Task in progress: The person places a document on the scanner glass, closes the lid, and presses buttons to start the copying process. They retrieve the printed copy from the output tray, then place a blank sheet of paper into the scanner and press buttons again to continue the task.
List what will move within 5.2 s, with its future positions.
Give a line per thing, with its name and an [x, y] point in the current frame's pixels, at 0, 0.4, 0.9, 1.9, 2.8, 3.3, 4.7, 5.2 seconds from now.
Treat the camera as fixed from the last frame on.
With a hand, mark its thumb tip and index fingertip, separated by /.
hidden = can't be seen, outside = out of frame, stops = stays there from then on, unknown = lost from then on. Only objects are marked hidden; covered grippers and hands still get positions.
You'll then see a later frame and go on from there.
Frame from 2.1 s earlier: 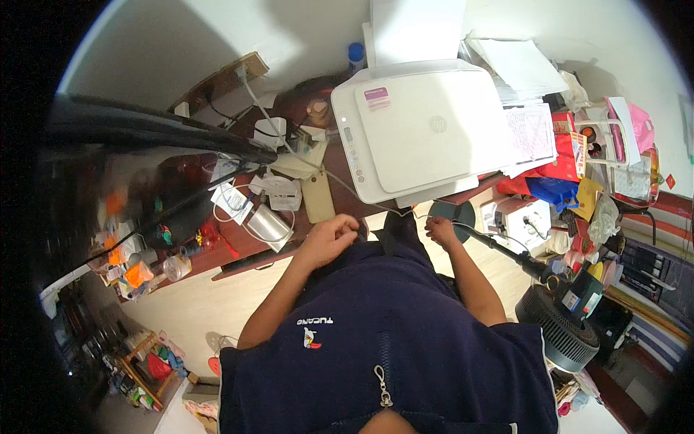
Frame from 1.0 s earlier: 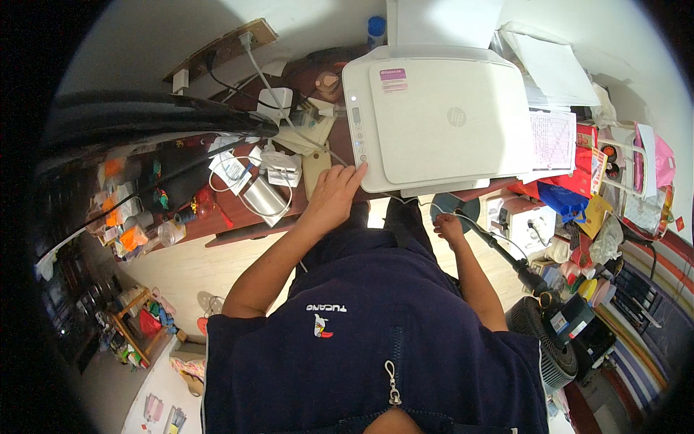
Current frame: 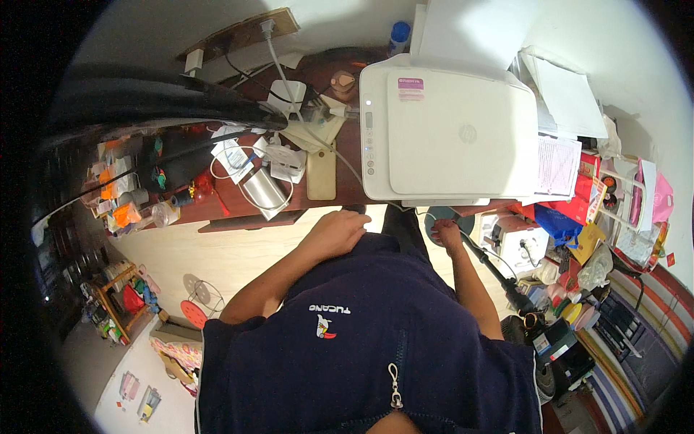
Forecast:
white printer tray extender arm: [439, 203] [439, 203] [440, 202] [441, 199] [449, 219] [461, 224] stops
left hand: [362, 232]/[366, 223] [369, 236]/[360, 234] [370, 240]/[357, 239] [358, 244]/[342, 239] [351, 238]/[336, 235] [352, 233]/[338, 230] [369, 260]/[354, 260] [384, 266]/[373, 264]
right hand: [435, 224]/[433, 224] [435, 222]/[433, 221] [428, 233]/[431, 228] [426, 198]/[421, 201] [450, 228]/[445, 228] [476, 237]/[465, 236] [470, 195]/[463, 196] [471, 213]/[471, 219]

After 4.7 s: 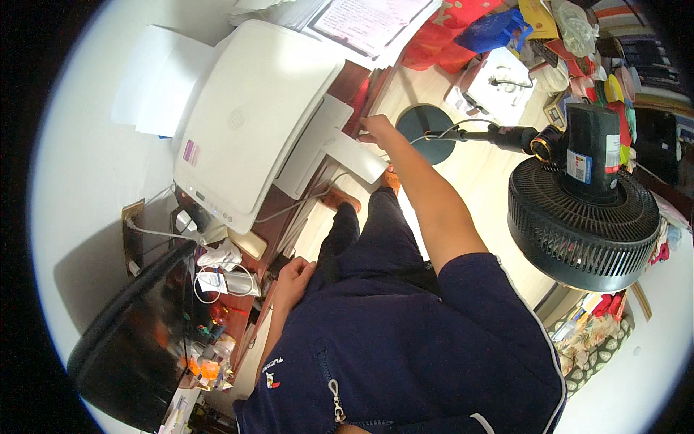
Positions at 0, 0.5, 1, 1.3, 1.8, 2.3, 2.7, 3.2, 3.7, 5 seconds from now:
red-brown wooden cabinet door: [375, 93] [396, 85] [430, 82] [419, 89] [413, 94] [413, 94] [413, 94] [413, 94] [369, 95] [381, 94]
left hand: [312, 264]/[307, 273] [329, 257]/[324, 262] [374, 173]/[376, 166] [418, 173]/[425, 165] [313, 251]/[315, 250] [322, 256]/[326, 255] [324, 249]/[329, 250] [318, 243]/[324, 242] [313, 252]/[319, 251] [330, 267]/[333, 266]
right hand: [357, 116]/[359, 122] [375, 127]/[391, 127] [432, 140]/[433, 137] [386, 136]/[408, 133] [407, 87]/[398, 95] [364, 69]/[349, 72] [356, 75]/[346, 78] [406, 100]/[403, 99] [374, 101]/[359, 111] [408, 164]/[408, 168]

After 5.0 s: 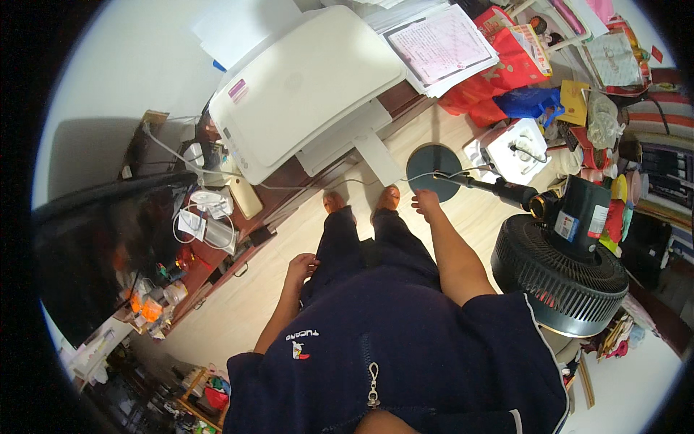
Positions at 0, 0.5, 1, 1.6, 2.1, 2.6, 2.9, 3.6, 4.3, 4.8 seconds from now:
printed sheet of paper: hidden hidden hidden [338, 147] [338, 147] [338, 147] [338, 147] [344, 154] [349, 158] [356, 170]
left hand: [310, 255]/[313, 256] [288, 245]/[291, 245] [298, 279]/[301, 279] [365, 296]/[365, 296] [379, 310]/[381, 309] [372, 311]/[374, 310] [368, 308]/[370, 308] [367, 307]/[368, 307] [366, 307]/[367, 308] [360, 300]/[361, 300]
right hand: [414, 189]/[413, 193] [419, 194]/[417, 195] [426, 150]/[424, 150] [398, 115]/[394, 113] [388, 102]/[385, 103] [385, 109]/[391, 113] [388, 108]/[394, 113] [380, 118]/[384, 120] [383, 121]/[387, 124] [399, 140]/[403, 139]

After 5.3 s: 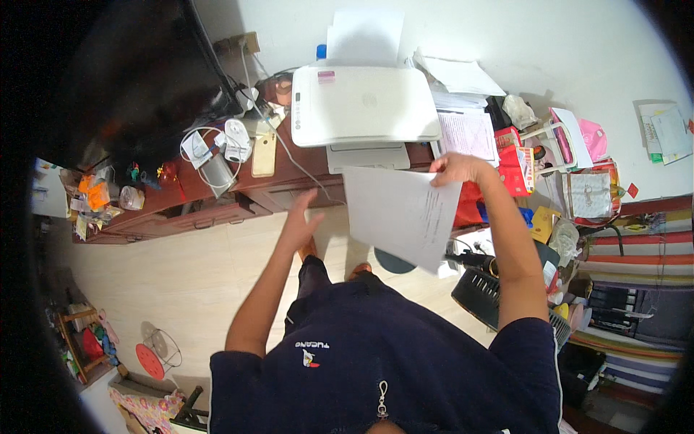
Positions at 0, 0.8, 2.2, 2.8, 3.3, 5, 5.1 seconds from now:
printed sheet of paper: [401, 212] [290, 162] [238, 179] [231, 180] [230, 181] [220, 225] [222, 228]
left hand: [322, 218]/[315, 196] [252, 197]/[260, 192] [239, 229]/[247, 222] [252, 242]/[255, 229] [260, 254]/[263, 243] [208, 235]/[221, 215] [212, 234]/[225, 215]
right hand: [435, 187]/[435, 182] [389, 82]/[368, 104] [301, 171]/[295, 170] [297, 168]/[292, 168] [295, 170]/[290, 172] [299, 179]/[289, 184] [298, 196]/[288, 202]

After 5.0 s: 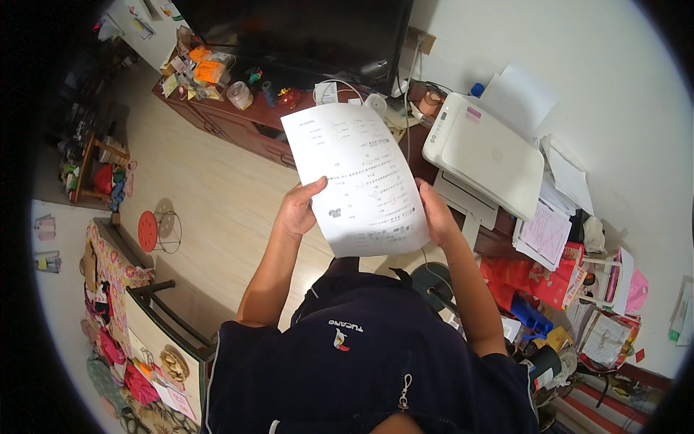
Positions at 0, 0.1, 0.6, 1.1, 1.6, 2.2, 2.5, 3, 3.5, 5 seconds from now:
printed sheet of paper: [360, 179] [359, 183] [383, 172] [451, 178] [514, 170] [546, 217] [573, 214] [569, 206] [526, 260] [611, 271]
left hand: [322, 177]/[338, 168] [325, 178]/[339, 170] [345, 193]/[351, 186] [396, 184]/[419, 167] [456, 196]/[478, 170] [457, 179]/[460, 160] [467, 198]/[468, 195] [483, 197]/[482, 200] [474, 202]/[473, 204] [474, 170]/[473, 173]
right hand: [421, 185]/[405, 183] [411, 198]/[397, 196] [424, 192]/[429, 177] [453, 192]/[441, 182] [471, 178]/[476, 174] [547, 246]/[546, 242] [568, 232]/[566, 229] [572, 228]/[570, 230] [519, 281]/[520, 285] [605, 299]/[606, 298]

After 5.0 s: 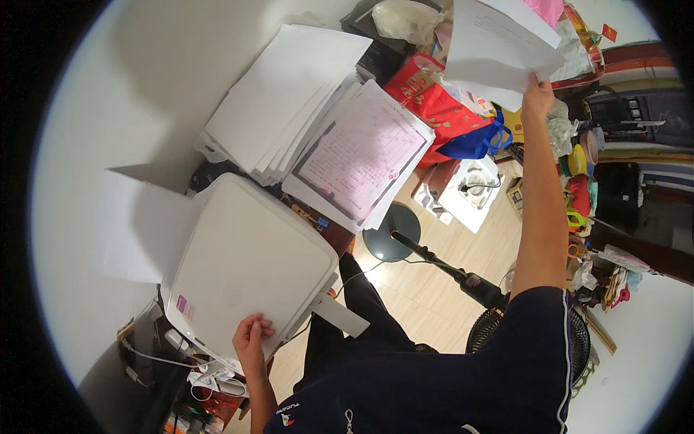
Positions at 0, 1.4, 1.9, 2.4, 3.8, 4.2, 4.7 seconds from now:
printed sheet of paper: [501, 49] [453, 87] [453, 87] hidden hidden hidden hidden
white sheet of paper: [284, 95] [284, 95] [284, 95] [284, 95] [287, 86] [290, 82] [260, 76]
left hand: [257, 322]/[260, 316] [242, 321]/[248, 320] [248, 320]/[249, 312] [249, 316]/[256, 315] [262, 312]/[268, 308] [266, 312]/[271, 307] [270, 315]/[273, 308]
right hand: [531, 74]/[530, 68] [476, 94]/[480, 91] [486, 67]/[488, 67] [467, 44]/[468, 42] [262, 158]/[263, 134] [261, 138]/[270, 124] [247, 61]/[263, 58]

